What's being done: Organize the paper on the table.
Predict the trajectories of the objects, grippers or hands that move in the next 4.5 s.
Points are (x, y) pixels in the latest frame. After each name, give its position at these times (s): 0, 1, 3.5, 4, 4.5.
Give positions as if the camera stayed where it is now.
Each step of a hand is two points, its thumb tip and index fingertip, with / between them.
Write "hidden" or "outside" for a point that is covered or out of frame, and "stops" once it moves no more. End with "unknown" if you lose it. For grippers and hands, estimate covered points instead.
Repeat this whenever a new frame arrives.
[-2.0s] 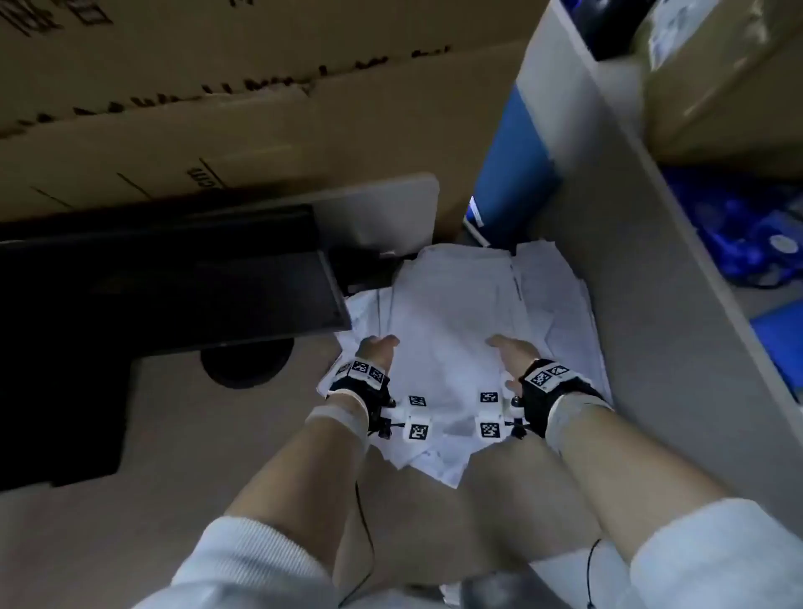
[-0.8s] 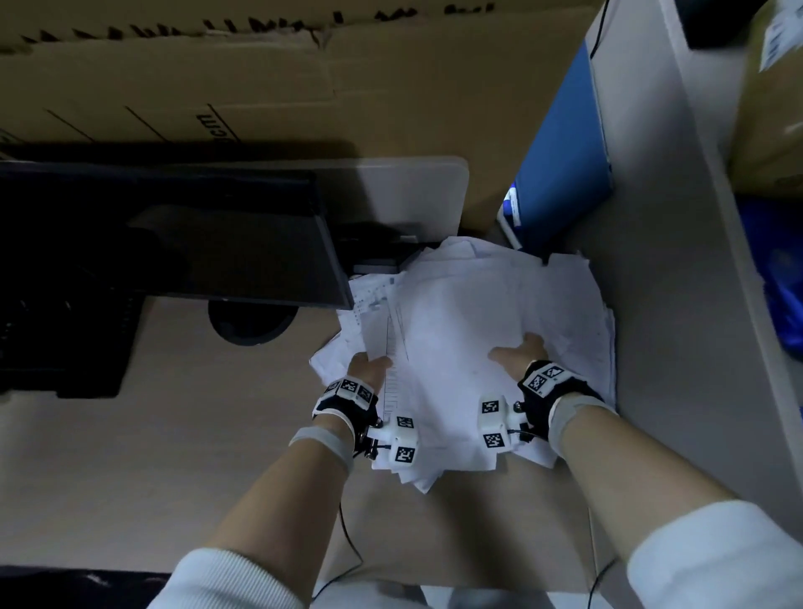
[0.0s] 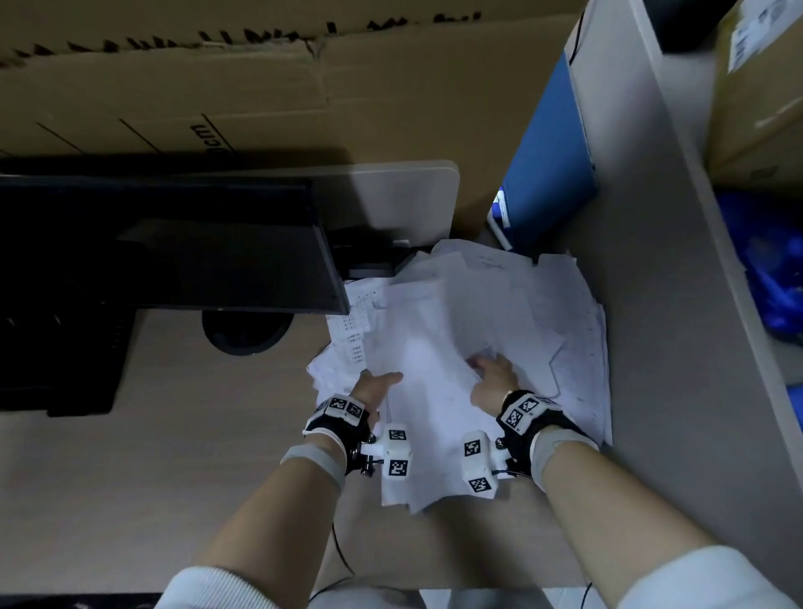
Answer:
stack of white papers: (433, 383) (464, 352) (452, 362) (428, 353) (443, 350)
left hand: (404, 372)/(376, 377) (382, 350)/(364, 340) (347, 357)/(349, 368) (369, 363)/(355, 372) (404, 363)/(386, 353)
right hand: (482, 390)/(469, 369) (488, 360)/(515, 374) unknown

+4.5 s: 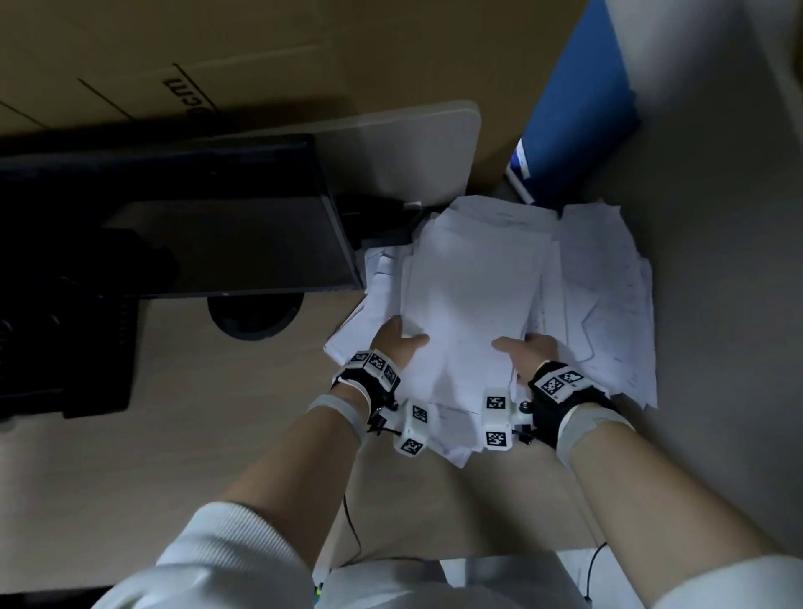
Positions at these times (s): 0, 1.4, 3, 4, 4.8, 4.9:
stack of white papers: (467, 320) (474, 333) (509, 338) (515, 344) (456, 342) (448, 341)
left hand: (427, 337)/(406, 328) (404, 422)/(397, 425) (413, 345)/(399, 351) (427, 332)/(405, 316) (400, 369)/(396, 365) (393, 364)/(385, 358)
right hand: (491, 344)/(515, 354) (525, 351)/(530, 347) unknown

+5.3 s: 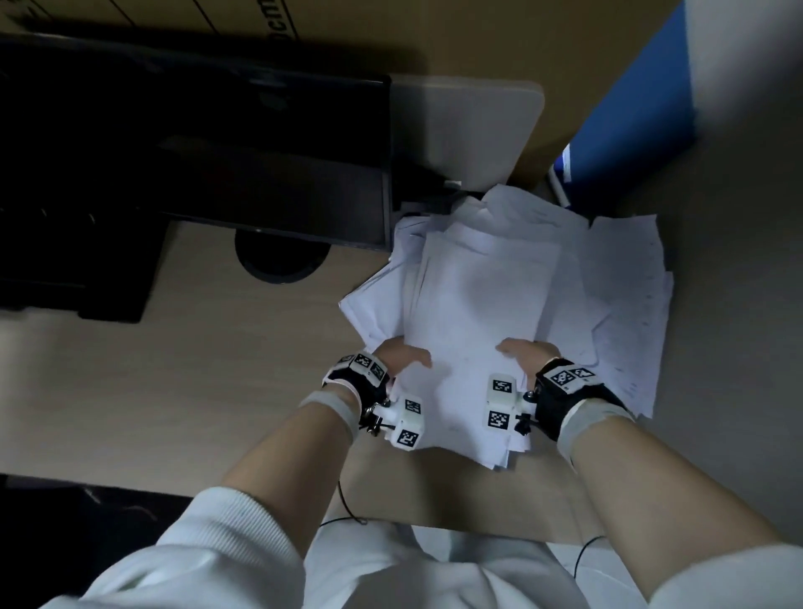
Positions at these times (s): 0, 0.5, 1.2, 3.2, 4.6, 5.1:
stack of white papers: (474, 342) (437, 343) (434, 353) (459, 322) (505, 348) (474, 318)
left hand: (430, 370)/(421, 361) (408, 354)/(393, 363) (390, 332)/(373, 341) (406, 319)/(392, 320) (453, 340)/(440, 322) (407, 353)/(407, 347)
right hand: (495, 346)/(512, 356) (494, 322)/(487, 307) (457, 339)/(476, 340) (480, 332)/(501, 346) (524, 366)/(542, 374) (496, 385)/(504, 379)

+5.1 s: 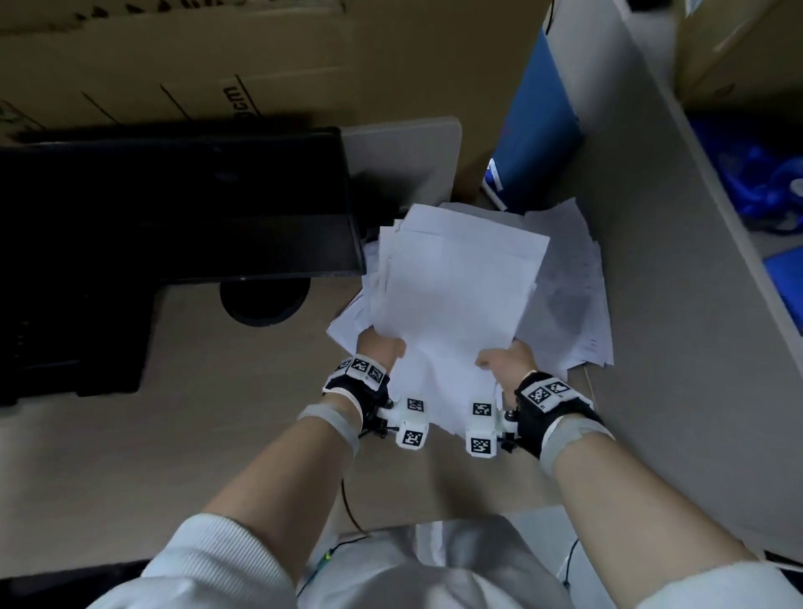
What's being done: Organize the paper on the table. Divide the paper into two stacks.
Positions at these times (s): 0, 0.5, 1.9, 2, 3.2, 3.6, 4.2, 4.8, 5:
stack of white papers: (452, 308) (291, 281) (178, 329) (170, 322) (110, 400) (112, 420) (81, 408) (67, 407) (63, 436)
white paper sheet: hidden hidden hidden hidden hidden hidden hidden (152, 337) (176, 358)
left hand: (402, 352)/(400, 346) (263, 357)/(245, 351) (137, 364)/(131, 350) (130, 359)/(118, 348) (145, 389)/(179, 397) (151, 425)/(159, 436) (100, 425)/(108, 437) (103, 427)/(110, 428) (104, 460)/(109, 462)
right hand: (483, 360)/(489, 352) (369, 329)/(365, 328) (206, 329)/(215, 320) (194, 322)/(206, 311) (164, 426)/(158, 381) (175, 445)/(147, 413) (120, 439)/(133, 388) (153, 384)/(155, 393) (180, 393)/(199, 402)

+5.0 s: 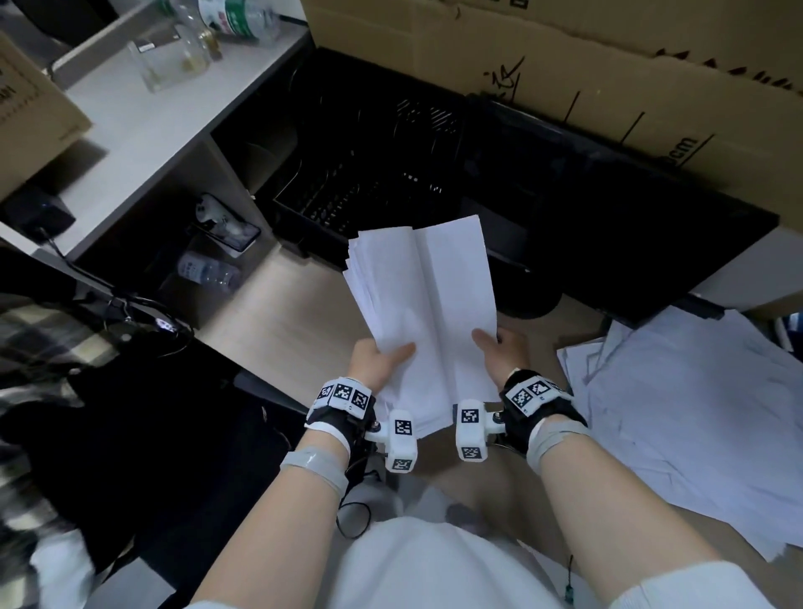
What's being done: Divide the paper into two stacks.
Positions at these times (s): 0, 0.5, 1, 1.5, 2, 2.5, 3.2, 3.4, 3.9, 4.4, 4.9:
stack of white papers: (395, 314) (288, 348) (231, 347) (251, 339) (331, 337) (367, 360) (378, 376) (354, 357) (241, 327) (240, 334) (229, 332)
white paper sheet: (459, 301) (385, 337) (323, 324) (319, 306) (284, 327) (284, 327) (284, 327) (284, 327) hidden hidden hidden
white paper sheet: hidden hidden hidden hidden hidden hidden (425, 365) (401, 346) (301, 313) (288, 307) (286, 302)
left hand: (412, 348)/(407, 351) (311, 365)/(309, 370) (248, 367)/(247, 367) (264, 357)/(261, 358) (326, 344)/(335, 360) (362, 354)/(374, 370) (377, 391)/(366, 404) (349, 378)/(340, 394) (241, 355)/(242, 371) (238, 356)/(243, 361) (228, 358)/(233, 358)
right hand: (475, 333)/(476, 348) (418, 367)/(422, 380) (328, 367)/(327, 371) (314, 346)/(321, 352) (357, 357)/(361, 353) (386, 377)/(392, 356) (444, 391)/(444, 405) (427, 376)/(435, 391) (337, 361)/(334, 368) (320, 369)/(316, 368) (312, 368)/(310, 371)

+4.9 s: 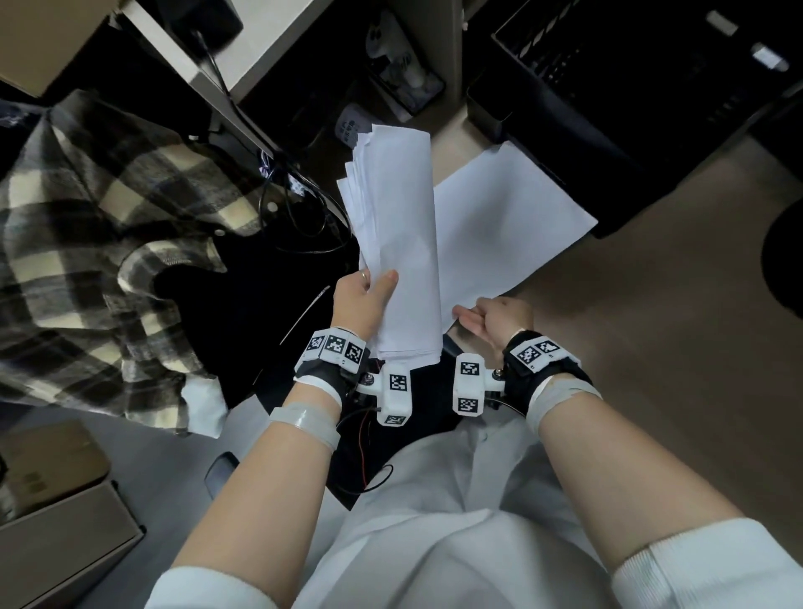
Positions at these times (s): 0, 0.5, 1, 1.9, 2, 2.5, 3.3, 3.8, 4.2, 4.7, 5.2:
stack of white papers: (398, 241) (395, 250) (447, 251) (606, 328) (604, 327) (580, 344) (455, 277) (413, 244) (450, 241) (478, 249) (484, 264)
white paper sheet: (496, 226) (489, 228) (531, 245) (531, 245) (531, 245) (531, 245) (531, 245) hidden hidden hidden hidden
white paper sheet: hidden hidden hidden (676, 332) (676, 336) (652, 323) (582, 300) (497, 221) (414, 218) stops
left hand: (392, 275)/(396, 276) (390, 280)/(386, 302) (443, 275)/(438, 297) (594, 326)/(577, 357) (587, 328)/(574, 357) (570, 355)/(554, 370) (444, 300)/(440, 320) (410, 272)/(404, 297) (447, 251)/(453, 269) (469, 268)/(450, 288) (471, 273)/(471, 301)
right hand: (481, 309)/(474, 309) (469, 300)/(462, 305) (496, 282)/(501, 290) (689, 342)/(684, 365) (683, 354)/(686, 378) (628, 345)/(648, 381) (605, 336)/(596, 349) (476, 264)/(504, 259) (481, 263)/(473, 262) (487, 278)/(491, 274) (514, 291)/(536, 275)

